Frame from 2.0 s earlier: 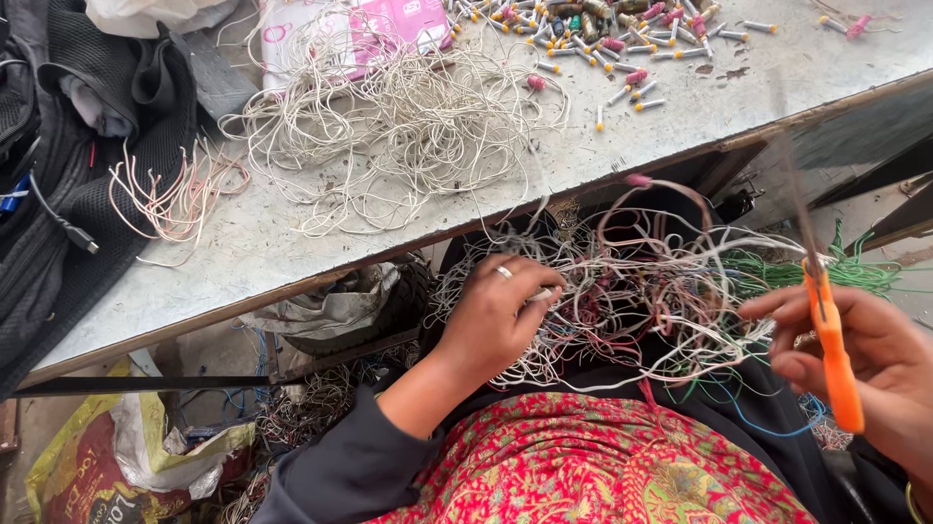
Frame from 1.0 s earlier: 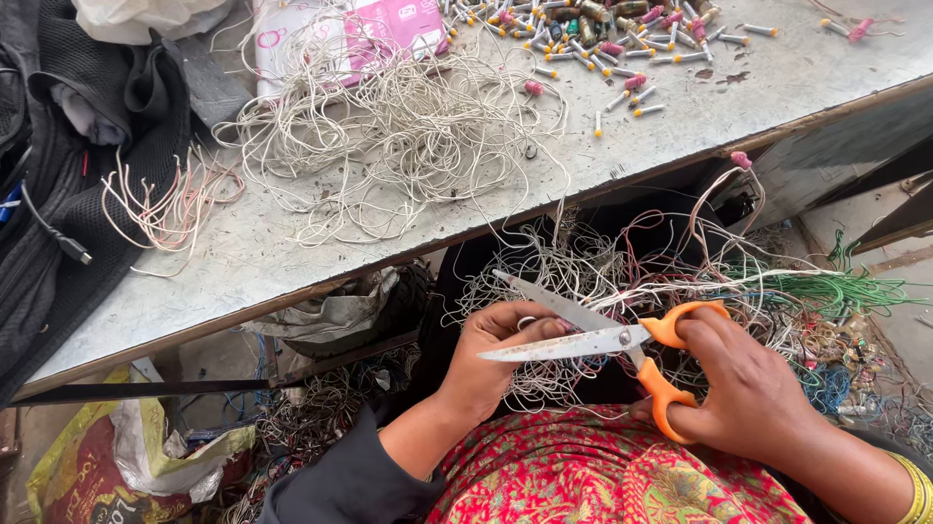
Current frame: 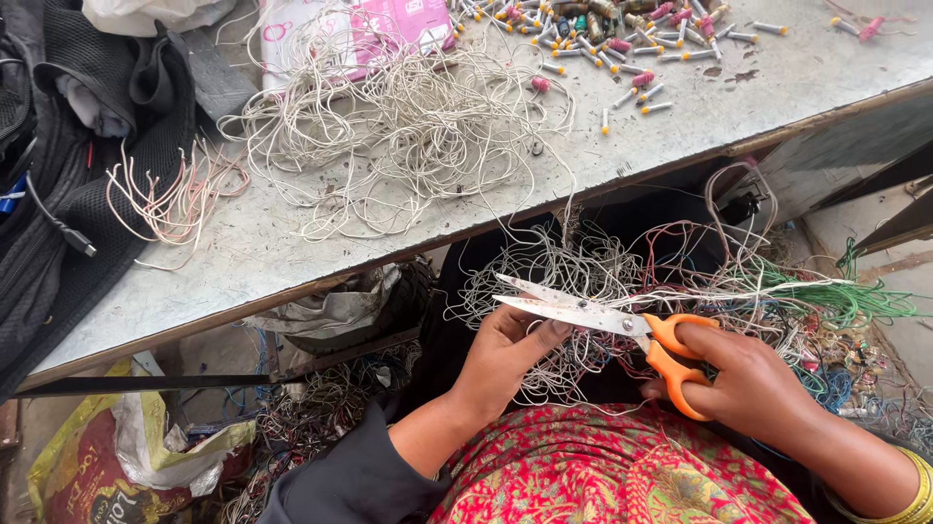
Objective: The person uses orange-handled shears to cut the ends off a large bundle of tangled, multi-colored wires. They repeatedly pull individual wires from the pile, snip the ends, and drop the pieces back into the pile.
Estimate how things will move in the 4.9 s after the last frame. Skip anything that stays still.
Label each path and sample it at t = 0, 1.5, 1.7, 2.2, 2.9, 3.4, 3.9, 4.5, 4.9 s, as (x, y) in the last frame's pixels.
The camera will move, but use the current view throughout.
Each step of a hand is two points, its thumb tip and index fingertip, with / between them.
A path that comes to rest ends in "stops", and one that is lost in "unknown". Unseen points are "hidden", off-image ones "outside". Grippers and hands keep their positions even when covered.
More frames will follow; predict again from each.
orange-handled shears: (630, 326) (633, 377) (632, 376) (612, 380) (608, 382) (624, 382) (602, 379) (624, 387) (613, 384)
small pink wire connector: hidden hidden (498, 275) (554, 326) (554, 327) (554, 319) (552, 327) (563, 328) (567, 334)
left hand: (562, 324)/(572, 313) (474, 275)/(476, 254) (492, 287)/(492, 268) (550, 342)/(547, 325) (553, 343)/(552, 322) (548, 334)/(546, 318) (546, 345)/(546, 329) (556, 344)/(554, 328) (564, 352)/(557, 338)
right hand: (665, 382)/(682, 352) (741, 428)/(659, 433) (734, 412)/(647, 415) (709, 430)/(618, 415) (645, 441)/(628, 437) (723, 430)/(627, 420) (654, 429)/(621, 450) (717, 440)/(624, 435) (665, 467)/(672, 471)

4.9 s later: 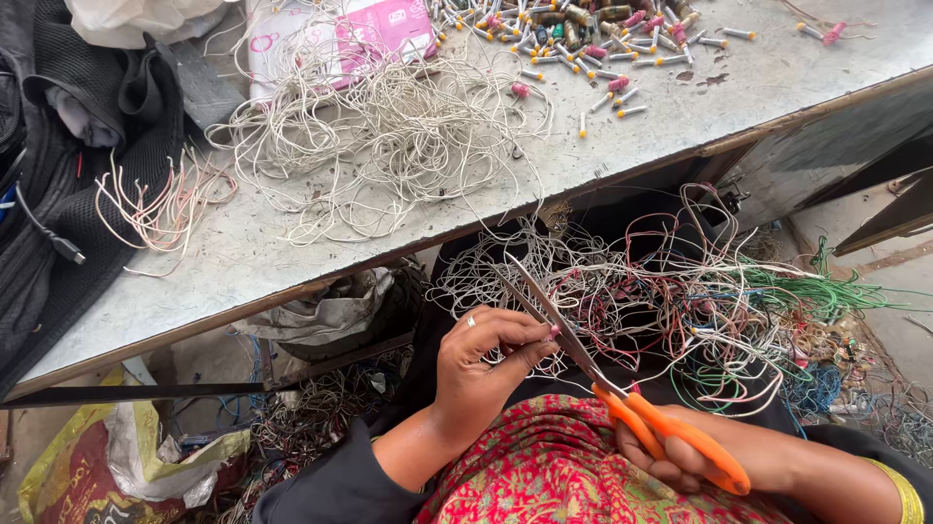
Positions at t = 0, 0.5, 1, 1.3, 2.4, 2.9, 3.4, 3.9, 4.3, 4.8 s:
orange-handled shears: (602, 381) (605, 384) (604, 388) (600, 378) (774, 292) (776, 291) (764, 282) (797, 256) (749, 271) (751, 266)
tangled multi-colored wire bundle: (644, 306) (646, 307) (644, 308) (638, 298) (638, 298) (629, 299) (624, 299) (627, 298) (625, 304) (609, 298)
small pink wire connector: (554, 330) (544, 326) (548, 332) (549, 325) (496, 74) stops
left hand: (552, 349)/(545, 335) (542, 339)/(538, 324) (546, 345)/(541, 333) (536, 329)/(541, 319) (508, 314)/(511, 292) (535, 310)/(530, 281) (489, 300)/(488, 280) (601, 372)/(599, 325) (505, 340)/(524, 329) (477, 349)/(504, 331)
right hand: (653, 460)/(661, 466) (668, 436)/(616, 441) (635, 448)/(630, 456) (637, 429)/(635, 443) (852, 397)/(799, 434) (856, 377)/(772, 413) (818, 341)/(753, 375) (810, 352)/(753, 348) (756, 352)/(715, 344) (759, 338)/(718, 333)

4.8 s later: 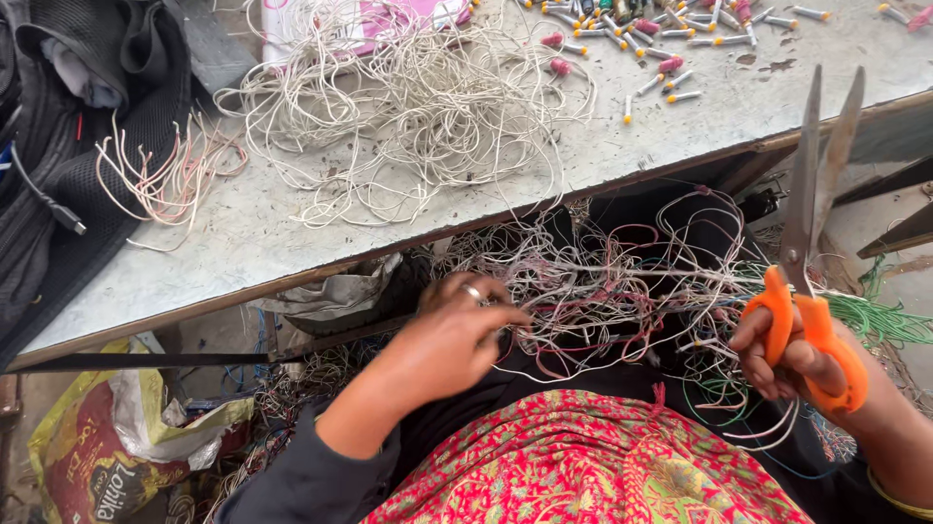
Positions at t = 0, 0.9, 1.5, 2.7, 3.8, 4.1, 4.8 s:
orange-handled shears: (796, 269) (763, 272) (762, 271) (658, 380) (609, 381) (610, 386) (638, 413)
tangled multi-colored wire bundle: (641, 295) (636, 287) (637, 290) (656, 308) (655, 307) (666, 308) (659, 301)
left hand: (494, 339)/(524, 322) (533, 282)/(553, 261) (506, 283)/(520, 279) (495, 289)/(491, 283) (537, 342)/(526, 338) (543, 367)/(539, 359) (527, 288)/(553, 287)
right hand: (801, 348)/(749, 337) (771, 345)/(724, 337) (771, 343)/(724, 335) (735, 455)/(694, 461) (681, 412)/(635, 437) (664, 432)/(637, 439) (693, 490)/(679, 470)

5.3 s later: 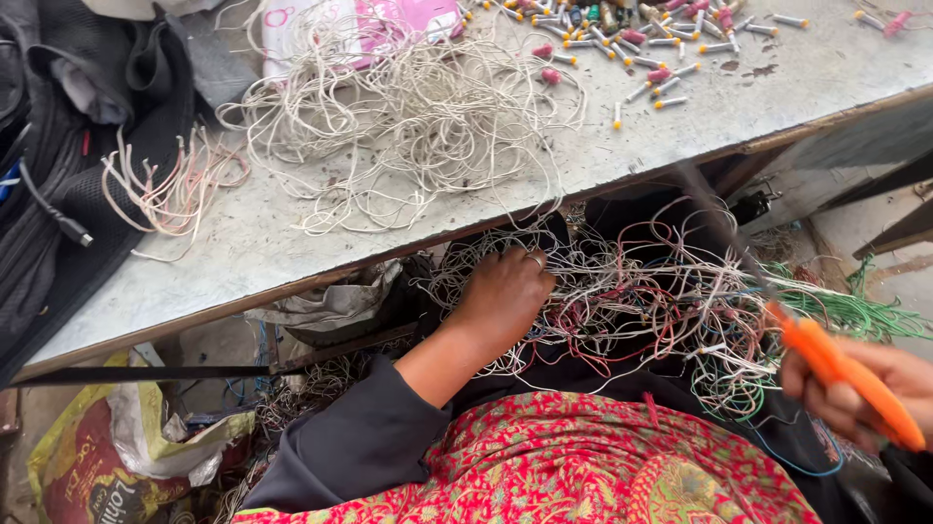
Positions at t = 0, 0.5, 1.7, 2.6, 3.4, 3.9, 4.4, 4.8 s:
orange-handled shears: (777, 310) (706, 351) (639, 403) (792, 319) (726, 288) (726, 301) stops
tangled multi-colored wire bundle: (641, 303) (635, 304) (655, 309) (665, 302) (621, 295) (627, 304) (627, 291) (631, 292)
left hand: (527, 294)/(538, 289) (534, 313)/(536, 300) (546, 364)/(558, 360) (597, 335)/(610, 304) (511, 282)/(513, 258) (566, 400)/(594, 389) (585, 347)/(588, 317) (570, 332)/(570, 321)
right hand: (825, 385)/(797, 376) (749, 436)/(746, 418) (736, 443)/(658, 444) (835, 425)/(815, 418) (716, 353)/(724, 356) (726, 373)/(727, 367) (727, 375)/(732, 372) (730, 377)/(735, 374)

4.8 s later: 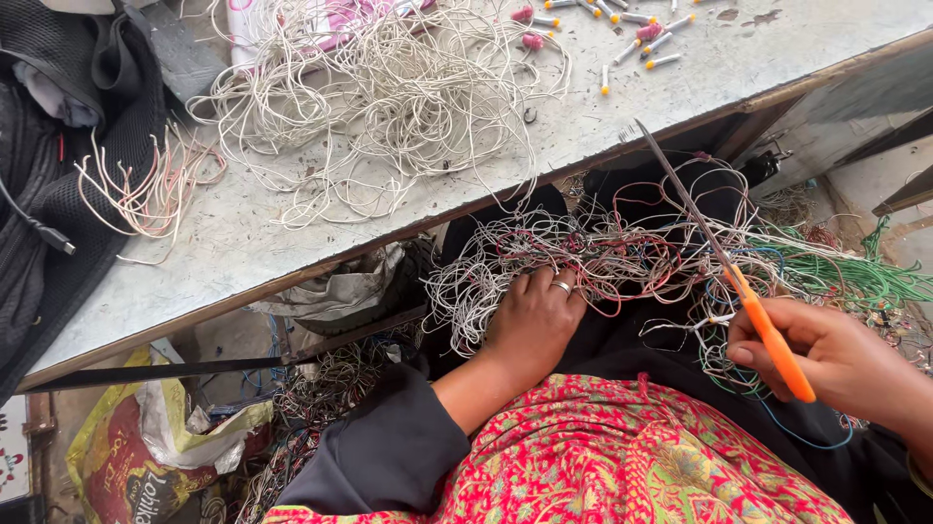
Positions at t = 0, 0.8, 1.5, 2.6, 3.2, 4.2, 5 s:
orange-handled shears: (736, 274) (653, 390) (636, 380) (782, 279) (703, 356) (658, 373) (923, 256)
tangled multi-colored wire bundle: (627, 269) (640, 280) (652, 287) (646, 276) (685, 275) (657, 276) (656, 272)
left hand: (568, 314)/(568, 302) (474, 279)/(468, 268) (545, 340)/(531, 328) (598, 337)/(601, 334) (538, 241)/(530, 230) (571, 329)/(571, 323) (669, 332)/(678, 313)
right hand: (737, 351)/(743, 347) (701, 423)/(715, 470) (739, 415)/(686, 456) (907, 400)/(820, 408) (866, 421)/outside (783, 412)/(720, 468) outside/(885, 361)

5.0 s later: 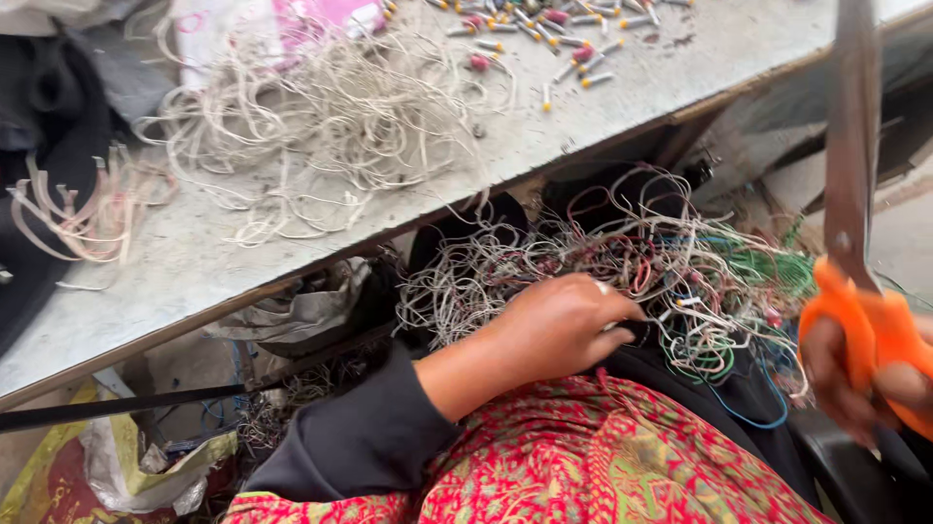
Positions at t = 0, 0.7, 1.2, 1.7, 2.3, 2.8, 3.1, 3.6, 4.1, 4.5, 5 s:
orange-handled shears: (847, 255) (763, 219) (698, 252) (668, 260) (667, 397) (636, 380) (633, 371) (630, 373) (737, 320) (787, 287) (822, 232)
tangled multi-colored wire bundle: (612, 277) (616, 265) (604, 277) (580, 283) (591, 274) (609, 280) (612, 275) (619, 276) (632, 264) (626, 272) (642, 275)
left hand: (628, 334)/(636, 315) (624, 274)/(627, 252) (595, 286)/(595, 270) (527, 307)/(528, 295) (492, 281)/(491, 268) (543, 314)/(538, 304) (554, 320)/(548, 311) (556, 318)/(554, 311) (549, 210)/(571, 189) (645, 263)/(670, 253) (620, 263)/(629, 251)
right hand: (891, 370)/(822, 352) (753, 293)/(791, 270) (712, 325)/(738, 298) (689, 324)/(708, 306) (738, 478)/(686, 430) (703, 431)/(658, 411) (705, 449)/(647, 391) (672, 422)/(651, 414) (799, 393)/(780, 415) (870, 386)/(820, 411) (793, 307)/(800, 258)

